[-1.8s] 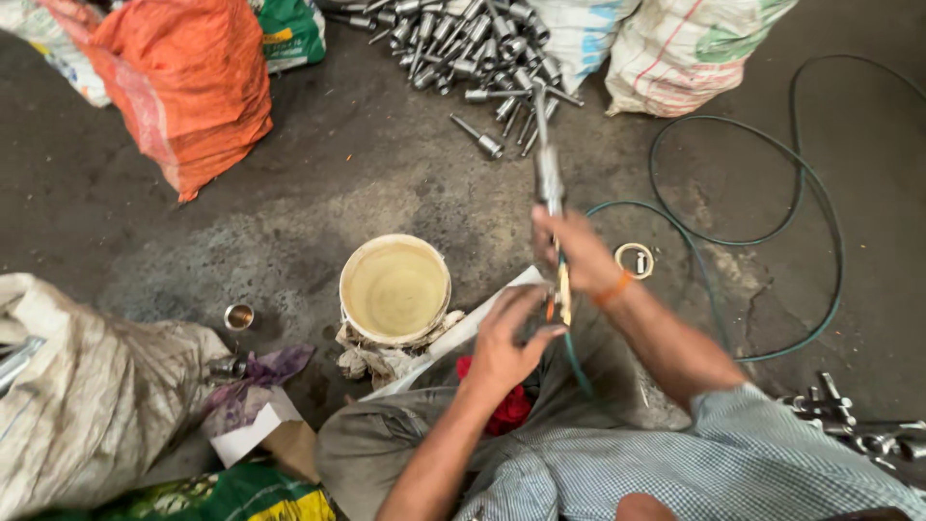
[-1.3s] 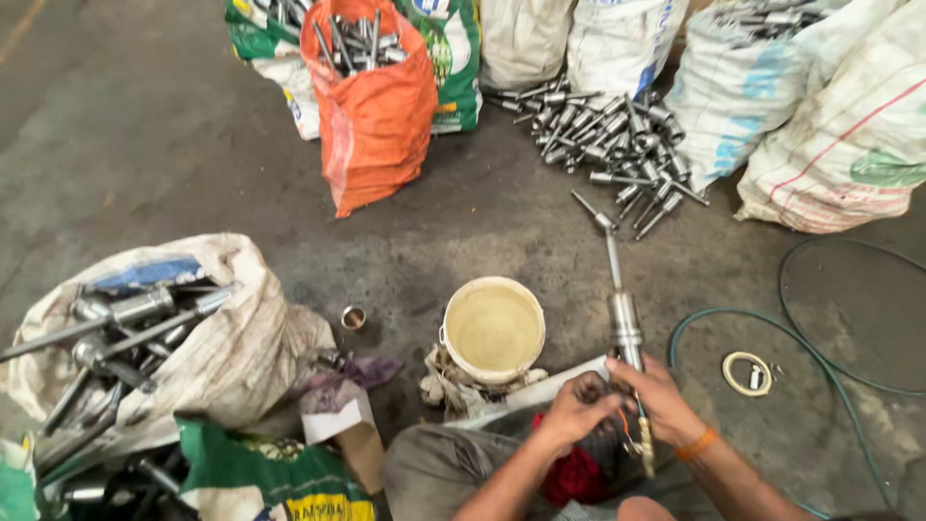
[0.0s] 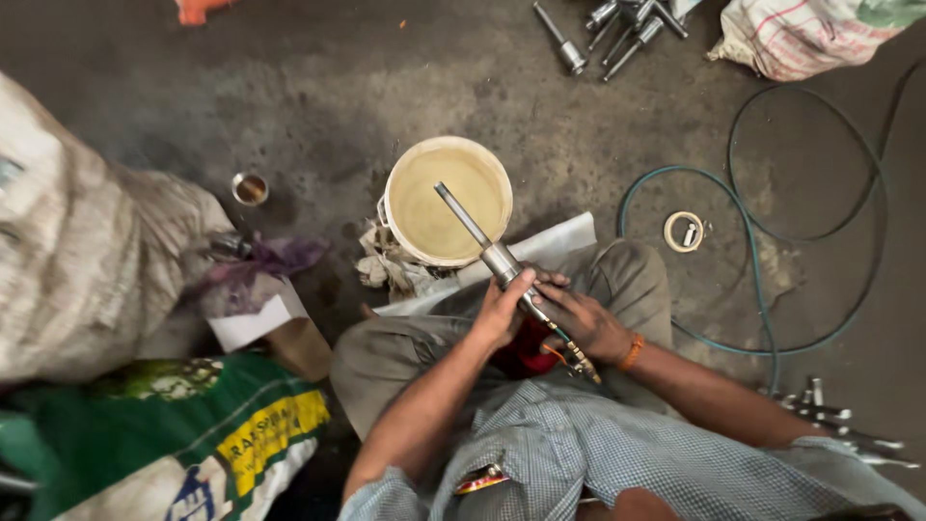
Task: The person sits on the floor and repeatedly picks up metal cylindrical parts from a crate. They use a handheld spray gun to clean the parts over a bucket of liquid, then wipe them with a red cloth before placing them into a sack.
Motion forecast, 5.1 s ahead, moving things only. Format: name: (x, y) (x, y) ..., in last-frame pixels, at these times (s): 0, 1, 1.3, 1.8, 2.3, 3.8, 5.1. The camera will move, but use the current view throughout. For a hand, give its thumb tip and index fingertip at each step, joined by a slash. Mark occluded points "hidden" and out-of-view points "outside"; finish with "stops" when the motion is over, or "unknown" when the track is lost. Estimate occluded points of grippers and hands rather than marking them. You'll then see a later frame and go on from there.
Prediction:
steel cylindrical part with long shaft: (493, 253) (505, 239) (511, 224) (512, 219) (483, 204) (471, 218) (543, 295)
metal air nozzle with orange valve and teal hose: (547, 314) (581, 282) (591, 258) (595, 246) (563, 219) (547, 259) (601, 369)
left hand: (529, 273)/(547, 277) (526, 268)/(552, 258) (528, 269)/(557, 249) (527, 275)/(555, 244) (509, 259)/(526, 223) (447, 214)/(485, 210) (558, 316)/(570, 301)
right hand: (545, 349)/(536, 298) (590, 292)/(562, 259) (618, 252)/(553, 260) (632, 234)/(557, 253) (593, 208)/(527, 235) (565, 267)/(525, 241) (619, 364)/(588, 398)

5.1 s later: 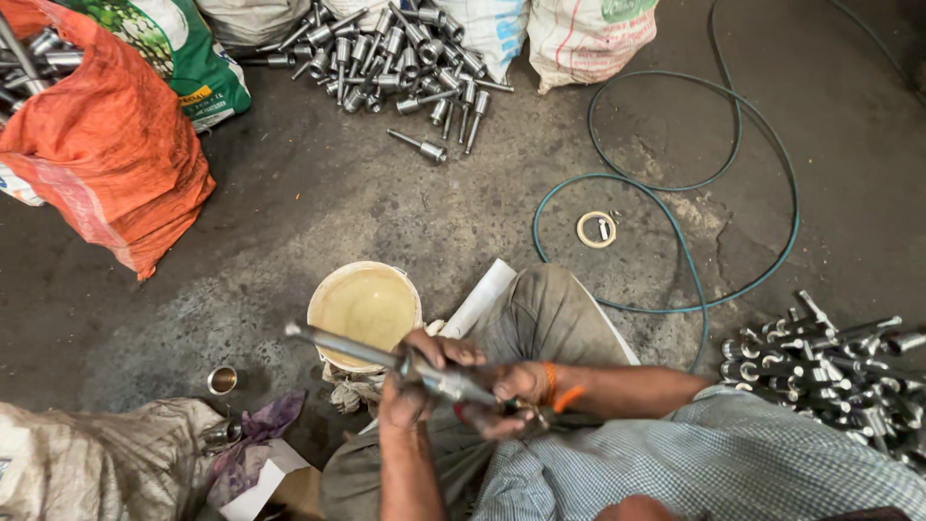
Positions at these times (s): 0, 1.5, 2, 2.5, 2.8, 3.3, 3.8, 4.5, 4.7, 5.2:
steel cylindrical part with long shaft: (405, 368) (454, 255) (405, 83) hidden hidden hidden hidden hidden hidden hidden
steel cylindrical part with long shaft: hidden hidden hidden hidden hidden hidden hidden (395, 394) (370, 390) (436, 380)
metal air nozzle with orange valve and teal hose: (492, 401) (505, 310) (431, 134) (491, 240) (495, 237) (498, 236) (512, 273) (497, 365) (498, 359) (522, 395)
left hand: (406, 382)/(430, 361) (358, 388)/(342, 348) (308, 432)/(291, 427) (386, 492)/(349, 483) outside outside outside (397, 380)/(402, 359) (377, 378)/(392, 355) (440, 339)/(416, 313)
right hand: (498, 391)/(498, 430) (466, 298)/(475, 260) (390, 115)/(405, 89) (467, 245)/(461, 238) (460, 236)/(468, 235) (462, 229)/(476, 230) (486, 251)/(502, 262) (475, 383)/(459, 348) (476, 378)/(464, 347) (493, 424)/(494, 412)

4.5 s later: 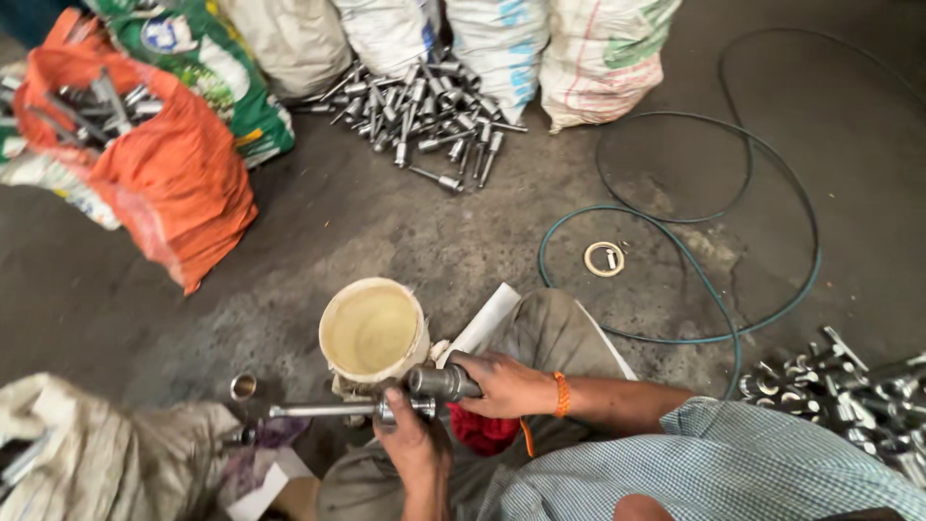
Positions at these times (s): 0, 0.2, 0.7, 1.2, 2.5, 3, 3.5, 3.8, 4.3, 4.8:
steel cylindrical part with long shaft: (383, 408) (359, 401) (425, 398) (418, 387) (488, 274) (453, 344) (427, 346) stops
metal air nozzle with orange valve and teal hose: (485, 388) (486, 383) (510, 421) (472, 402) (529, 346) (507, 386) (493, 381) (491, 377) stops
left hand: (385, 394)/(395, 377) (365, 390)/(384, 371) (427, 357)/(408, 332) (349, 358)/(331, 331) (494, 350)/(488, 341) (463, 344)/(493, 351) (444, 343)/(474, 339) (441, 341)/(472, 338) stops
right hand: (462, 404)/(449, 370) (464, 400)/(454, 369) (479, 447)/(484, 437) (460, 422)/(437, 400) (498, 335)/(500, 330) (493, 380)/(502, 385) (491, 390)/(467, 372) (490, 389)/(467, 367) (493, 405)/(467, 366) (488, 403)/(463, 362)

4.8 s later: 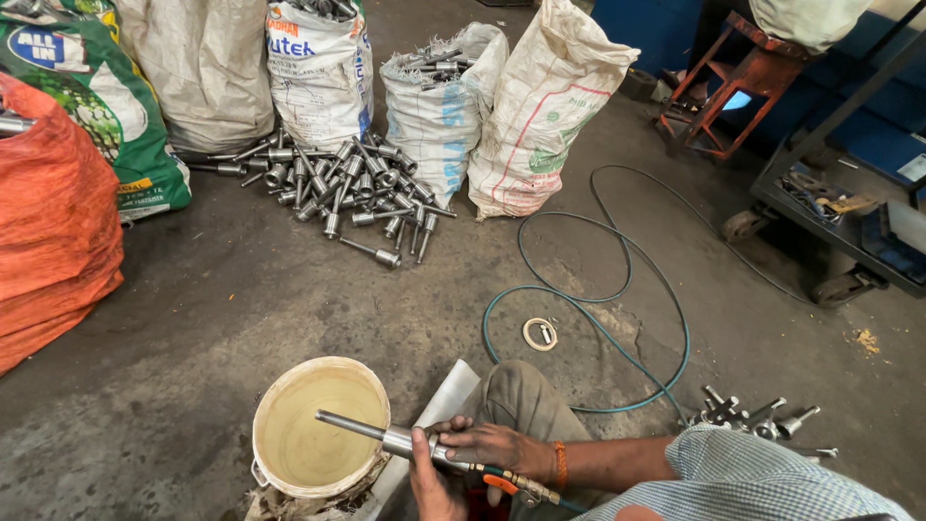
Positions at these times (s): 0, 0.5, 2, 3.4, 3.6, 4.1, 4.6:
steel cylindrical part with long shaft: (395, 440) (396, 433) (358, 414) (345, 414) (346, 413) (339, 416) (334, 423)
metal air nozzle with orange valve and teal hose: (477, 467) (481, 451) (436, 392) (416, 390) (412, 390) (407, 387) (400, 389)
left hand: (412, 434)/(446, 426) (420, 430)/(443, 418) (403, 432)/(402, 410) (379, 430)/(391, 394) (383, 428)/(394, 395) (384, 426)/(387, 400) (378, 430)/(378, 402)
right hand: (492, 502)/(450, 455) (484, 480)/(447, 437) (444, 378)/(412, 399) (420, 374)/(395, 394) (422, 373)/(397, 393) (416, 366)/(391, 393) (398, 374)/(380, 393)

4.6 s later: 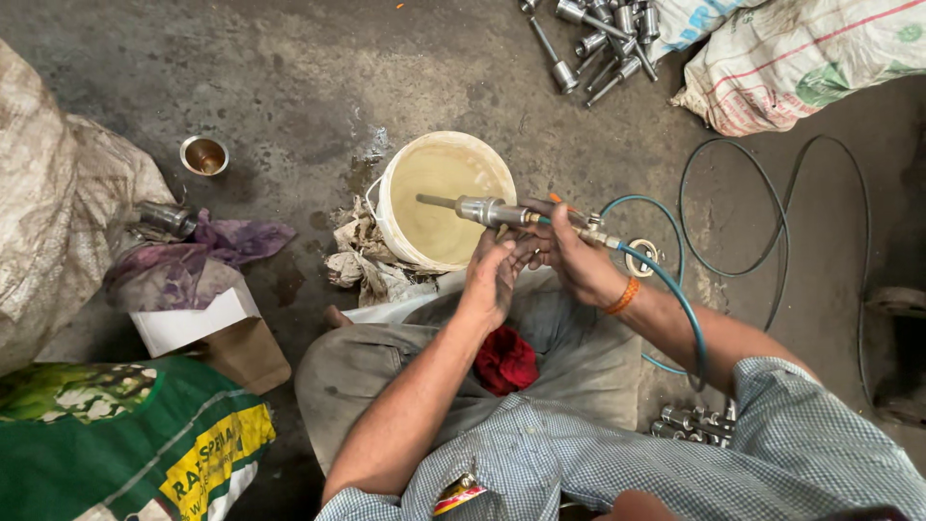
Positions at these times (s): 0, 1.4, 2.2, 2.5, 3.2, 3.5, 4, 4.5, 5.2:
steel cylindrical part with long shaft: (470, 208) (485, 223) (530, 286) (507, 244) (528, 243) (501, 259) (596, 114) hidden hidden
metal air nozzle with orange valve and teal hose: (547, 221) (522, 281) (526, 305) (522, 280) (535, 320) (521, 336) (568, 197) (577, 218) (546, 269)
left hand: (509, 244)/(516, 218) (484, 209)/(504, 225) (538, 348)/(570, 317) (543, 263)/(531, 240) (521, 282)/(490, 210) (549, 292)/(522, 206) (512, 236)/(488, 191) (455, 222)/(501, 175) (423, 305)/(492, 239)
right hand: (561, 208)/(519, 211) (529, 294)/(531, 257) (520, 324)/(497, 316) (499, 303)/(502, 294) (512, 301)/(517, 271) (499, 319)/(503, 280) (568, 135)/(579, 139) (555, 187)/(562, 181) (554, 348)/(549, 308)

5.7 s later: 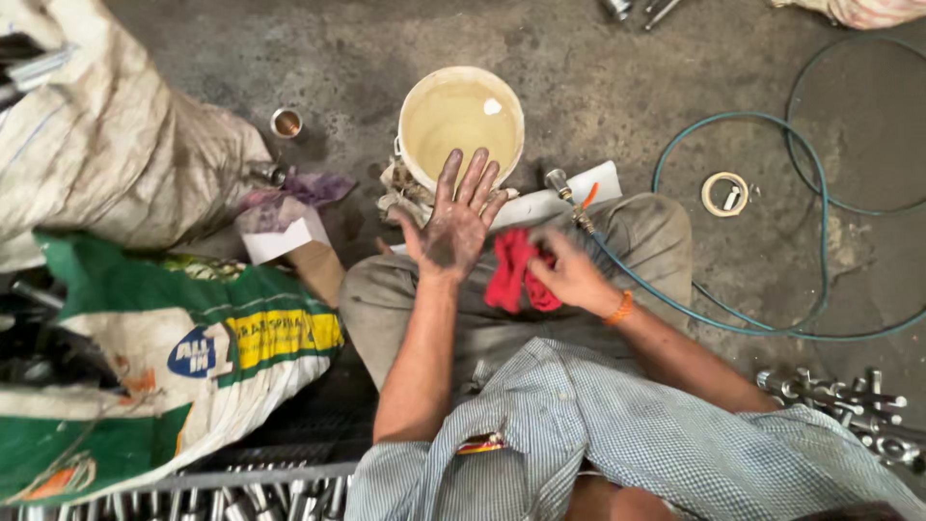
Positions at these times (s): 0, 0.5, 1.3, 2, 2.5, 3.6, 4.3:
red cloth: (522, 272) (405, 232) (430, 207) (454, 237) (399, 223) (374, 221) (352, 261)
left hand: (392, 213)/(461, 153) (361, 187)/(371, 137) (409, 226)/(426, 166) (392, 210)/(391, 170) (368, 211)/(401, 168) (306, 252)/(357, 173) (302, 234)/(350, 164)
right hand: (531, 265)/(535, 246) (415, 265)/(420, 211) (403, 173)/(420, 170) (437, 221)/(453, 223) (383, 228)/(388, 199) (366, 230)/(374, 197) (352, 268)/(367, 241)

